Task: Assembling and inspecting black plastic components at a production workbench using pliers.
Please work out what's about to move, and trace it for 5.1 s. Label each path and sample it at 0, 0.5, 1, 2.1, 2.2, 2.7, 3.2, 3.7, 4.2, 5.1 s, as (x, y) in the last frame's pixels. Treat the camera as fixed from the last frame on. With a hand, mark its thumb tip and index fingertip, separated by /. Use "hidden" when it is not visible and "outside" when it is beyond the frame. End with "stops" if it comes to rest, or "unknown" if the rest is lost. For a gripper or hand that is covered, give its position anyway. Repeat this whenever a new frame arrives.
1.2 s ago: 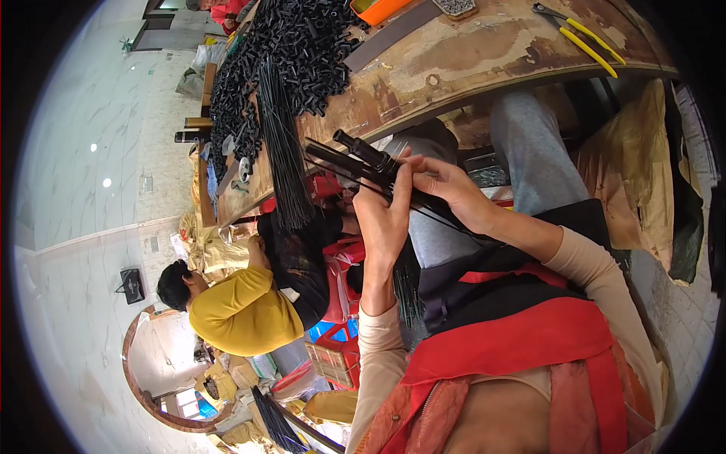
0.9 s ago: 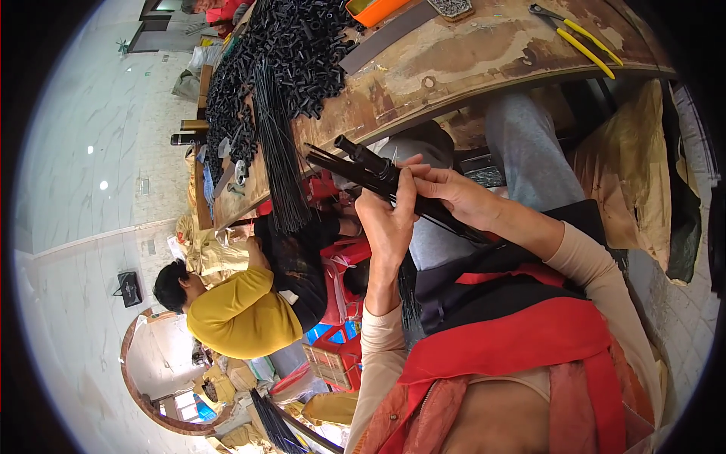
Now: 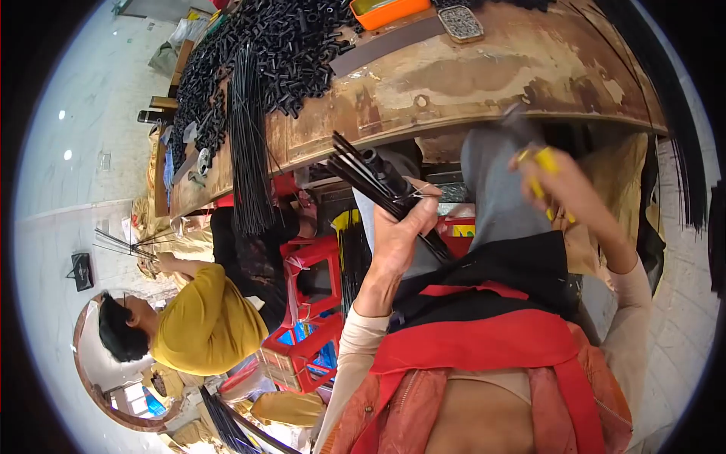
black umbrella rib assembly: (391, 193) (396, 221) (400, 216) (404, 220) (409, 216) (392, 209) (395, 211) (410, 211) (405, 217) (401, 210)
yellow-handled pliers: (535, 157) (496, 239) (493, 235) (504, 277) (508, 270) (489, 224) (481, 249) (492, 259) (491, 263) (489, 222)
left hand: (432, 204)/(431, 189) (432, 243)/(446, 200) (434, 235)/(446, 190) (446, 251)/(460, 205) (445, 244)/(458, 204) (429, 236)/(441, 188) (426, 233)/(431, 216) (440, 228)/(439, 232) (437, 241)/(437, 230) (433, 226)/(431, 225)
right hand: (529, 173)/(516, 168) (507, 236)/(473, 202) (516, 219)/(476, 191) (508, 297)/(508, 265) (511, 286)/(513, 254) (509, 248)/(512, 210) (479, 249)/(487, 256) (487, 255)/(503, 267) (483, 259)/(503, 274) (519, 210)/(468, 184)

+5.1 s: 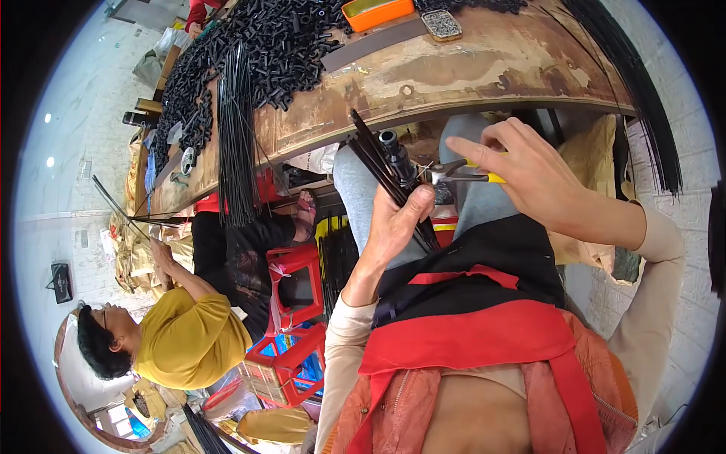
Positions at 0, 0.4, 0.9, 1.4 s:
yellow-handled pliers: (483, 170) (467, 204) (487, 169) (483, 164)
right hand: (506, 172)/(458, 147) (476, 207)/(453, 181) (495, 176)/(456, 145) (499, 168)/(453, 138)

